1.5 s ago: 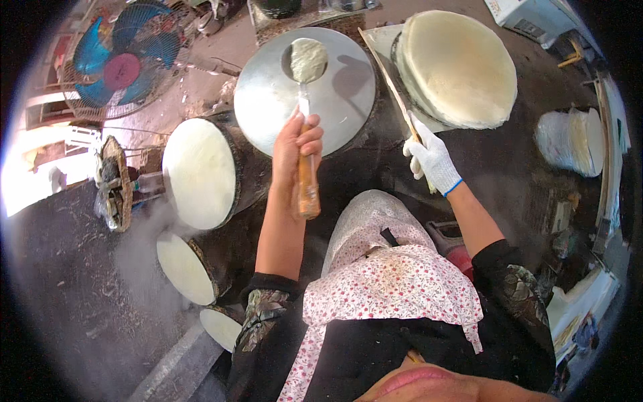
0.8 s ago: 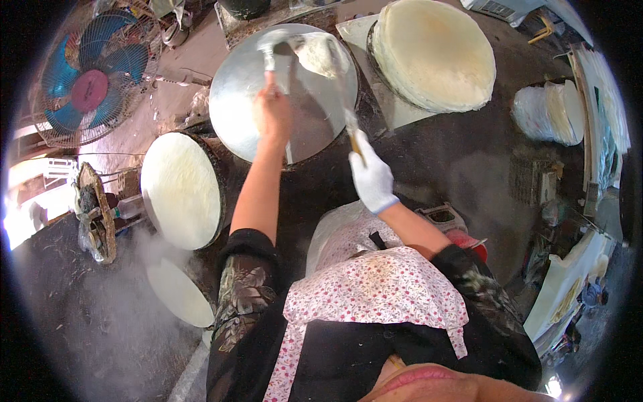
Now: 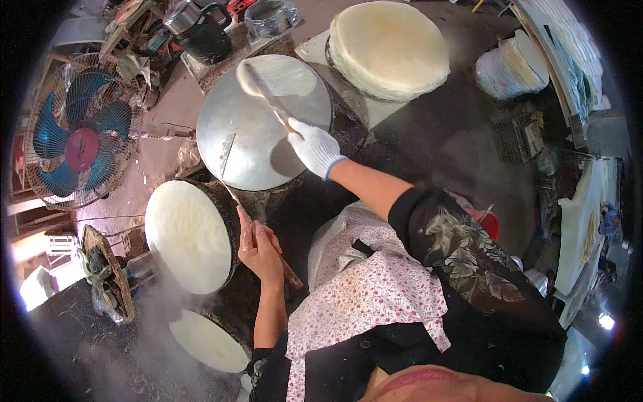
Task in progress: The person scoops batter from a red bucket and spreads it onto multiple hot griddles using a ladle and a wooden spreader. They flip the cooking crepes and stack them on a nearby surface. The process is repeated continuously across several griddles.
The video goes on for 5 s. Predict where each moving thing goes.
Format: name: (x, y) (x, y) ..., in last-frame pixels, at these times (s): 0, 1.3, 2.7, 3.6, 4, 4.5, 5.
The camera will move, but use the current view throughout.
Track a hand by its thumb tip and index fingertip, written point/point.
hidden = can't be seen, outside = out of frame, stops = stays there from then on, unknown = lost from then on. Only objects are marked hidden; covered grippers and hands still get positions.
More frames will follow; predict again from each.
metal ladle with wooden handle: (239, 206) (267, 219) (297, 224) (259, 214) (296, 223) (220, 341) (253, 329)
long flat wooden spreader: (273, 105) (273, 102) (279, 111) (296, 102) (314, 143) (221, 206) (242, 208)
left hand: (257, 226)/(238, 208) (291, 232)/(267, 221) (321, 230)/(298, 228) (281, 217)/(259, 214) (322, 236)/(298, 226) (248, 342)/(210, 342) (278, 339)/(253, 331)
right hand: (306, 135)/(304, 122) (299, 107)/(292, 100) (298, 117)/(285, 117) (324, 102)/(309, 98) (373, 124)/(352, 118) (256, 224)/(232, 201) (275, 222)/(252, 201)

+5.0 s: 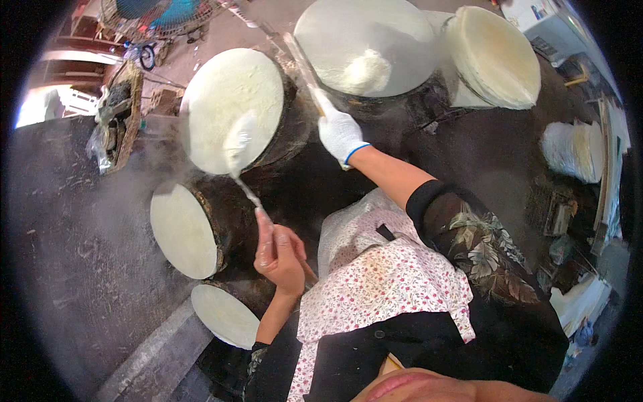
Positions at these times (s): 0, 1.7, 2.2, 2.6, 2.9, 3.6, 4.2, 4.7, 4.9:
metal ladle with wooden handle: (257, 205) (389, 195) (397, 179) (396, 172) (380, 173) (356, 185) (343, 168) (351, 95) (368, 101)
long flat wooden spreader: (311, 85) (435, 62) (411, 33) (431, 46) (442, 42) (425, 45) (407, 44) (404, 71) (395, 75)
left hand: (279, 231)/(256, 206) (412, 217)/(384, 199) (422, 203)/(391, 185) (416, 199)/(394, 175) (401, 200)/(377, 177) (376, 214)/(357, 191) (356, 186)/(338, 164) (352, 90)/(347, 77) (368, 99)/(370, 98)
right hand: (335, 116)/(325, 85) (447, 95)/(442, 75) (438, 78)/(431, 58) (438, 73)/(435, 62) (443, 64)/(440, 53) (431, 77)/(429, 64) (425, 78)/(420, 65) (435, 101)/(429, 86) (427, 104)/(420, 91)

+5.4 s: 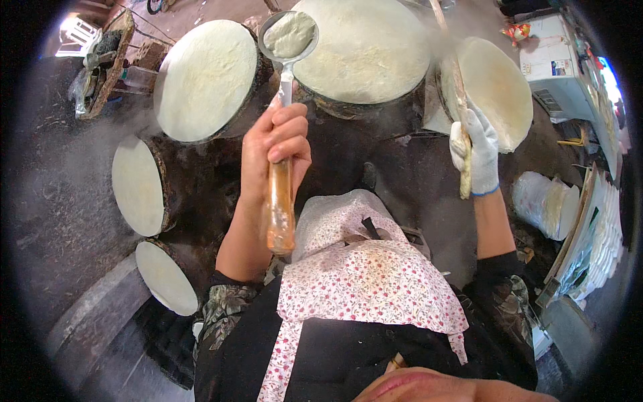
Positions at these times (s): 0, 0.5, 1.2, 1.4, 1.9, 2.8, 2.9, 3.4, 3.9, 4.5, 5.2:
metal ladle with wooden handle: (284, 106) (230, 199) (248, 298) (257, 329) (281, 366) (320, 371) (327, 365) (342, 334) (327, 351) (317, 369) (320, 371)
long flat wooden spreader: (457, 85) (404, 130) (446, 77) (398, 105) (242, 313) (247, 260) (256, 255) (268, 244) (282, 263) (235, 332) (246, 362)
large round thin crepe: hidden hidden (278, 327) (278, 327) (278, 327) (278, 327) (278, 327) (278, 327) (278, 327) (278, 327) (273, 347)
left hand: (274, 104)/(300, 84) (223, 207)/(236, 183) (246, 296)/(251, 303) (257, 330)/(254, 326) (284, 367)/(278, 366) (324, 373)/(323, 376) (330, 366)/(328, 369) (343, 339)/(342, 329) (331, 353)/(329, 355) (321, 371)/(321, 373) (324, 372)/(323, 374)
right hand: (468, 115)/(454, 100) (397, 161)/(401, 145) (434, 91)/(430, 66) (410, 138)/(410, 110) (269, 316)/(255, 310) (235, 260)/(236, 258) (238, 256)/(239, 254) (251, 245)/(250, 244) (257, 261)/(261, 261) (246, 319)/(242, 328) (250, 357)/(248, 357)

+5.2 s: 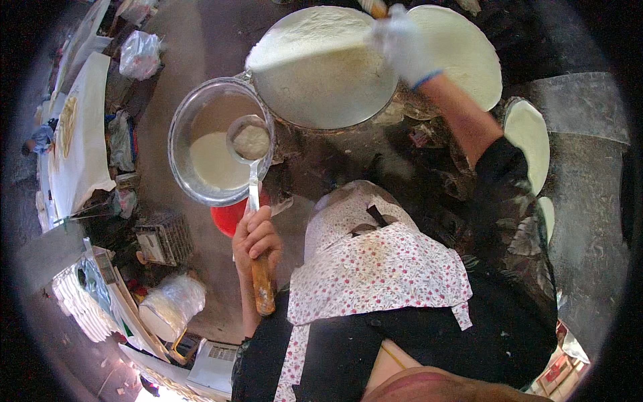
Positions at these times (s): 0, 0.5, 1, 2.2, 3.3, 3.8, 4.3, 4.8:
metal ladle with wooden handle: (253, 203) (301, 160) (384, 129) (360, 116) (393, 118) (414, 189) (379, 382) outside
long flat wooden spreader: (375, 7) (487, 28) (453, 47) (488, 38) (501, 60) (449, 264) (366, 395) (290, 389)
large round thin crepe: (313, 36) (437, 23) (455, 52) (467, 46) (469, 56) (407, 244) (383, 364) (321, 375)
left hand: (246, 209)/(248, 217) (295, 166)/(296, 182) (373, 134)/(378, 145) (349, 118)/(344, 131) (380, 124)/(388, 127) (405, 190)/(424, 189) (373, 389)/(384, 378) outside
right hand: (374, 32)/(378, 28) (488, 56)/(492, 52) (470, 90)/(469, 84) (484, 83)/(488, 83) (497, 105)/(500, 107) (415, 283)/(418, 282) (365, 390)/(365, 388) (299, 389)/(295, 386)

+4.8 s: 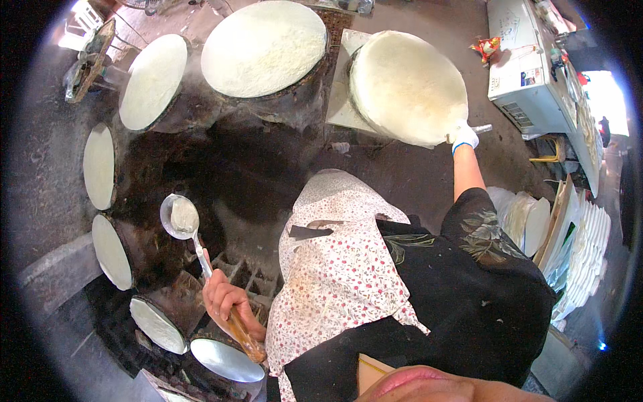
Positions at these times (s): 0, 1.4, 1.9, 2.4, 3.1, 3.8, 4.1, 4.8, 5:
metal ladle with wooden handle: (206, 267) (150, 359) (140, 351) (142, 371) (185, 381) (243, 394) (266, 383) (257, 369) (250, 394)
long flat wooden spreader: (472, 132) (141, 340) (134, 333) (131, 336) (156, 335) (205, 368) (232, 379) (250, 372) (245, 392)
left hand: (205, 283)/(207, 249) (149, 359)/(149, 359) (139, 351)/(139, 351) (144, 371)/(140, 371) (187, 381)/(187, 383) (245, 396)/(242, 395) (263, 384)/(267, 383) (259, 371)/(259, 371) (250, 394)/(251, 394)
right hand: (460, 117)/(460, 125) (144, 336)/(141, 332) (130, 325)/(129, 324) (126, 328)/(125, 327) (149, 327)/(148, 326) (201, 363)/(202, 365) (220, 373)/(222, 372) (241, 369)/(242, 365) (235, 385)/(237, 383)

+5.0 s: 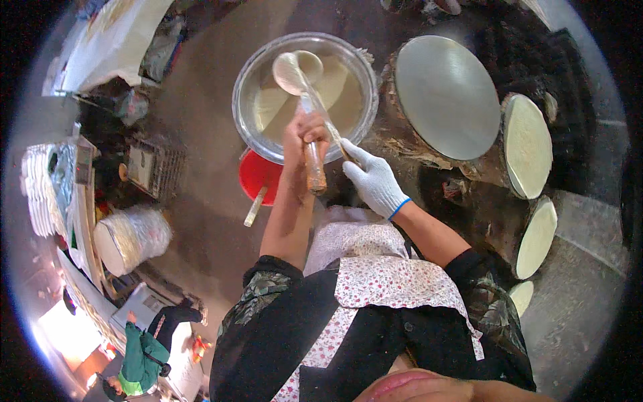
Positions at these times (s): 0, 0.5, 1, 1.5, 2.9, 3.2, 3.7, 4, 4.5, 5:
metal ladle with wooden handle: (306, 113) (253, 135) (245, 100) (500, 82) (440, 91) (423, 97) (410, 102) (426, 108) (449, 133) (471, 154)
long flat wooden spreader: (321, 113) (329, 73) (408, 51) (540, 142) (496, 119) (493, 113) (477, 85) (476, 86) (495, 95) (487, 88)
left hand: (305, 110)/(300, 118) (237, 112)/(240, 132) (244, 96)/(244, 96) (495, 73)/(497, 77) (441, 105)/(443, 84) (417, 121)/(424, 92) (407, 130)/(409, 97) (423, 137)/(427, 105) (452, 160)/(447, 131) (474, 179)/(467, 152)
right hand: (346, 166)/(345, 144) (378, 195)/(385, 147) (429, 162)/(437, 123) (525, 189)/(530, 169) (492, 134)/(494, 130) (482, 129)/(484, 125) (477, 116)/(480, 106) (477, 113)/(478, 101) (495, 116)/(494, 108) (498, 121)/(494, 109)

